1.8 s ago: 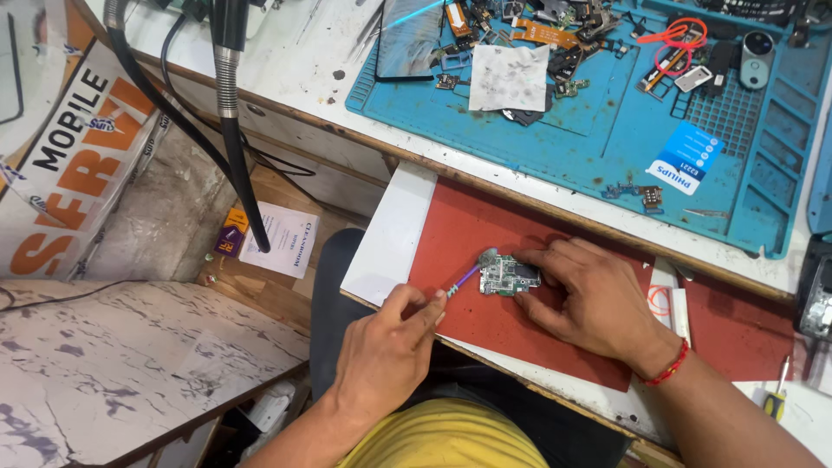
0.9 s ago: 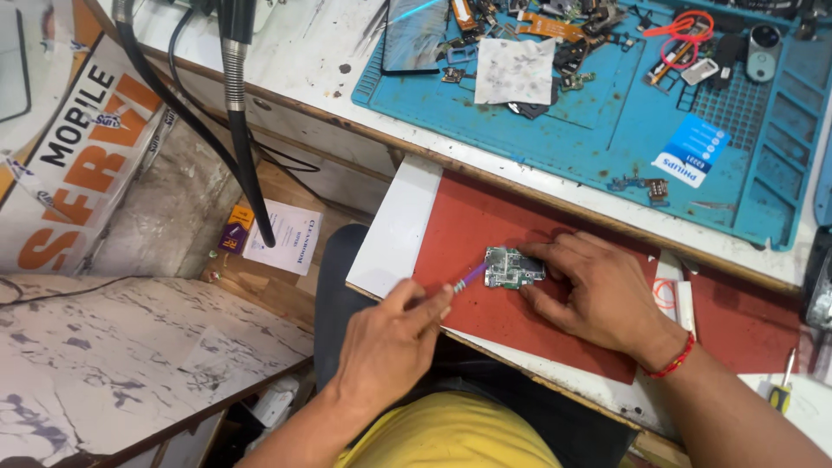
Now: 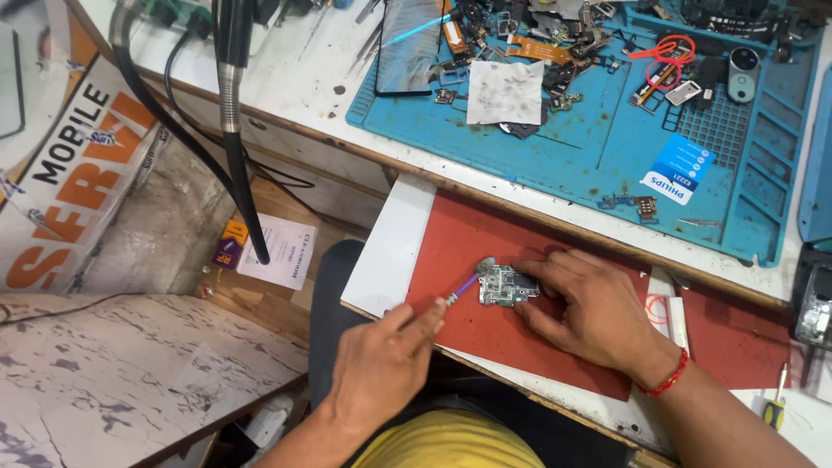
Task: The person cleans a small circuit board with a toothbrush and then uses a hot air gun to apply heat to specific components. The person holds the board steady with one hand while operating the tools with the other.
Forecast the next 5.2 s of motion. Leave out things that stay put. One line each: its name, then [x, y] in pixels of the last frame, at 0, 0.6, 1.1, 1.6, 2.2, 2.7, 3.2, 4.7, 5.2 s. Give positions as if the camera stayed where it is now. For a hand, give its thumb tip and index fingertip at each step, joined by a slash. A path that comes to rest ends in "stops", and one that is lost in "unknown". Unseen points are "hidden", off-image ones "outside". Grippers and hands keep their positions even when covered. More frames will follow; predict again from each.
purple toothbrush: [449, 302] [475, 330] [483, 321] [457, 318] [459, 314] [471, 325] [470, 320] [481, 324] [465, 329]
left hand: [433, 330]/[443, 304] [449, 365]/[468, 328] [454, 352]/[476, 320] [431, 350]/[446, 319] [433, 350]/[452, 313] [443, 361]/[463, 325] [441, 354]/[459, 318] [453, 366]/[469, 321] [435, 374]/[449, 329]
right hand: [523, 309]/[515, 267] [536, 309]/[526, 268] [537, 299]/[534, 269] [541, 299]/[535, 268] [535, 300]/[531, 270] [533, 300]/[531, 271] [530, 304]/[538, 290] [529, 311]/[531, 263] [528, 309]/[530, 265]

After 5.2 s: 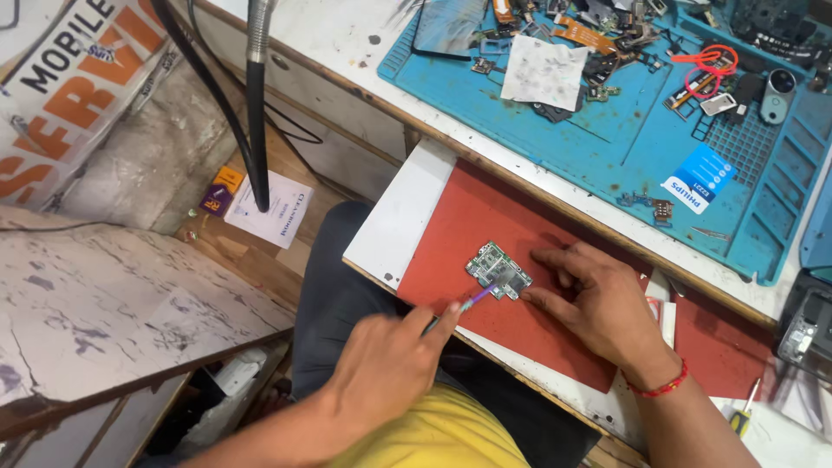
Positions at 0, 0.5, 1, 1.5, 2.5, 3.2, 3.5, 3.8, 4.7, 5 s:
purple toothbrush: [464, 307] [449, 303] [455, 292] [462, 289] [461, 289] [455, 301] [446, 277] [451, 294] [446, 305] [475, 306]
small green circuit board: [498, 272] [498, 272] [524, 269] [526, 276] [500, 267] [496, 263] [499, 268] [498, 268] [496, 271] [503, 269]
left hand: [427, 346]/[449, 304] [416, 334]/[439, 300] [427, 329]/[446, 294] [428, 332]/[451, 291] [426, 328]/[450, 290] [423, 332]/[444, 297] [417, 310]/[435, 276] [418, 323]/[442, 291] [435, 329]/[443, 299] [452, 319]/[473, 339]
right hand: [528, 297]/[537, 255] [526, 298]/[527, 256] [503, 281]/[526, 243] [528, 303]/[543, 264] [504, 294]/[514, 254] [504, 291]/[512, 251] [504, 296]/[515, 255] [502, 296]/[514, 256] [497, 306]/[515, 251] [484, 339]/[479, 305]

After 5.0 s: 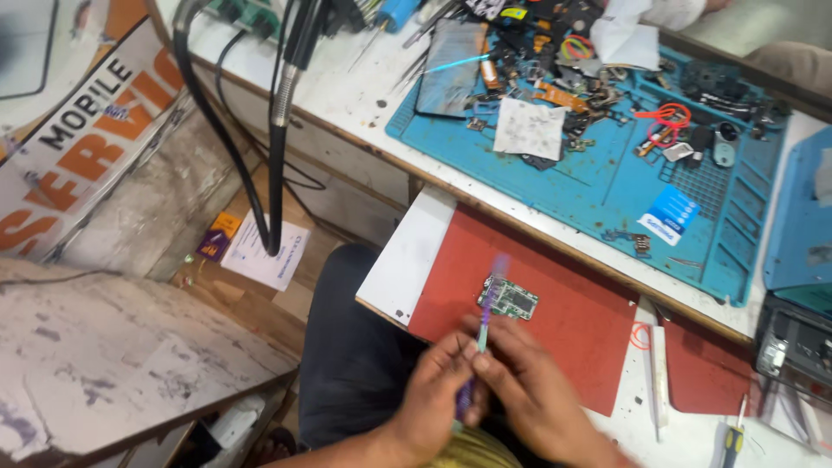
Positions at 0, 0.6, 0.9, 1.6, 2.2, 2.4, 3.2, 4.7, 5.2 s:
purple toothbrush: [484, 333] [543, 347] [539, 327] [526, 325] [526, 334] [510, 327] [536, 337] [531, 315] [536, 335]
left hand: [463, 346]/[483, 364] [505, 331]/[490, 281] [501, 330]/[475, 292] [498, 331]/[471, 294] [498, 337]/[470, 281] [493, 333]/[472, 279] [493, 330]/[479, 294] [492, 330]/[478, 284] [492, 331]/[474, 288]
right hand: [495, 363]/[488, 332] [550, 386]/[546, 328] [553, 365]/[544, 310] [539, 376]/[528, 316] [543, 395]/[525, 331] [532, 372]/[513, 314] [550, 382]/[534, 328] [550, 374]/[528, 308] [559, 390]/[541, 321]

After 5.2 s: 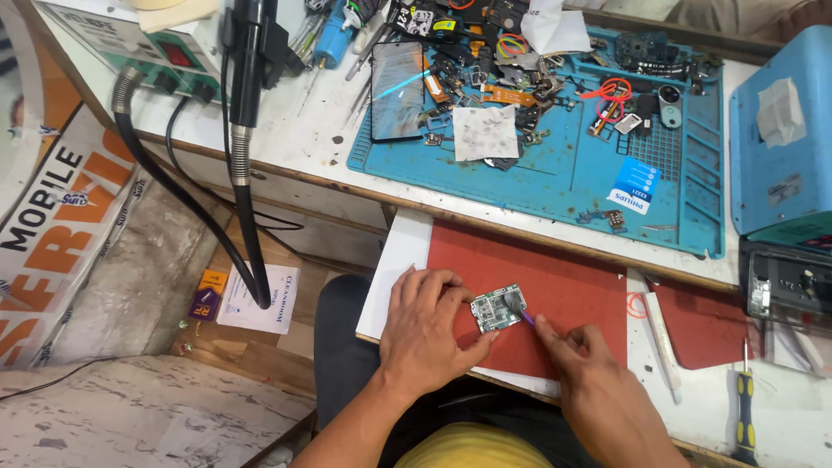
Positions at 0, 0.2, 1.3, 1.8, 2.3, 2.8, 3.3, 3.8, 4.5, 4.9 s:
purple toothbrush: [538, 328] [529, 315] [531, 325] [534, 315] [532, 345] [614, 294] [602, 302] stops
black hot air gun: [248, 60] [248, 60] [248, 60] [248, 60] [248, 60] [248, 60] [237, 40] [489, 355] [403, 335] [410, 304]
left hand: [495, 336]/[468, 298] [492, 335]/[469, 298] [490, 334]/[467, 297] [491, 333]/[467, 297] [495, 339]/[471, 293] [461, 303]/[419, 258] [244, 92]/[214, 78] [450, 378]/[422, 341] [445, 320]/[442, 314] [444, 283]/[441, 279]
right hand: [572, 376]/[539, 313] [561, 360]/[530, 302] [556, 364]/[534, 306] [561, 358]/[527, 298] [572, 386]/[535, 321] [627, 294]/[628, 261] [601, 310]/[621, 288] [526, 370]/[535, 314] [543, 311]/[527, 284] [525, 310]/[512, 267]

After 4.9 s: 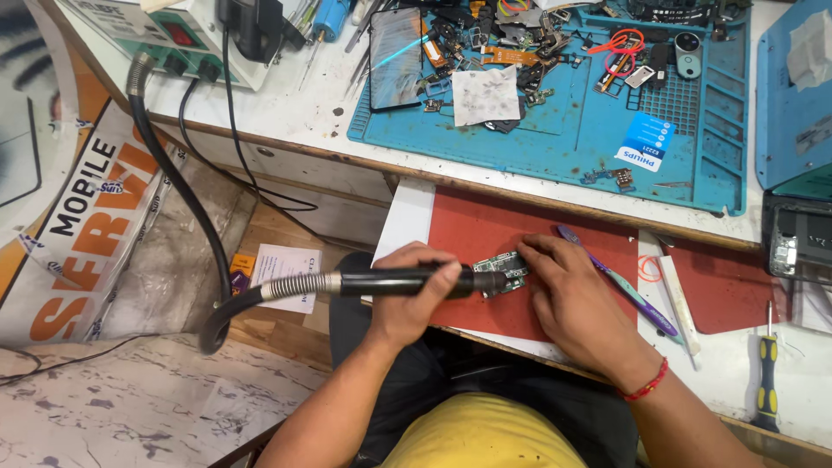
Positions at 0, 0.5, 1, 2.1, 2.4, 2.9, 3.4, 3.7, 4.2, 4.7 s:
left hand: [447, 260]/[447, 256] [457, 269]/[451, 253] [453, 269]/[446, 251] [455, 272]/[449, 254] [458, 276]/[451, 253] [455, 274]/[450, 260] [453, 261]/[447, 252] [450, 269]/[440, 255] stops
right hand: [535, 287]/[521, 244] [530, 278]/[519, 239] [527, 274]/[522, 238] stops

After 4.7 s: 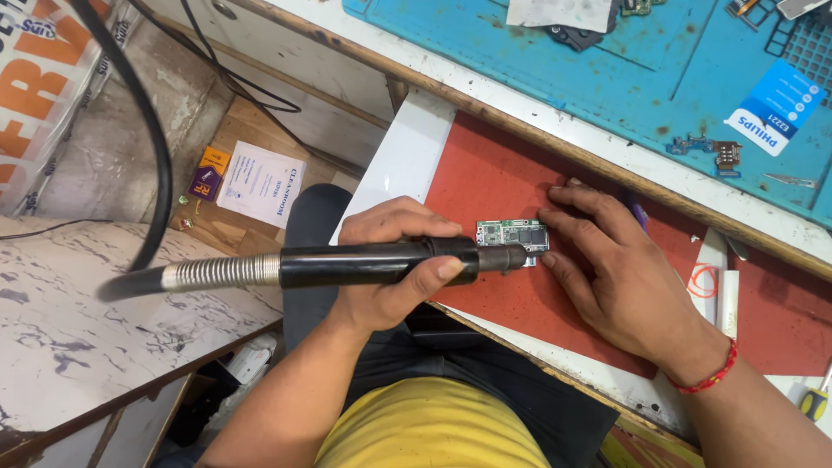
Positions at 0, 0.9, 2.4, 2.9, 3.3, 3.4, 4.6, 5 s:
small green circuit board: [512, 241] [515, 244] [519, 249] [517, 255] [521, 258] [522, 254] [522, 259] [517, 283]
black hot air gun: [390, 263] [395, 259] [382, 264] [387, 269] [396, 282] [393, 278] [408, 281] [388, 289]
left hand: [453, 253]/[448, 224] [458, 249]/[452, 223] [456, 258]/[449, 234] [451, 261]/[443, 234] [458, 264]/[452, 243] [458, 273]/[450, 249] [457, 265]/[457, 254] [452, 273]/[450, 261]
right hand: [549, 262]/[544, 212] [551, 261]/[545, 213] [560, 262]/[551, 218] [556, 270]/[549, 225] [560, 270]/[553, 222] [562, 268]/[554, 221] [557, 267]/[549, 224] [561, 286]/[554, 242]

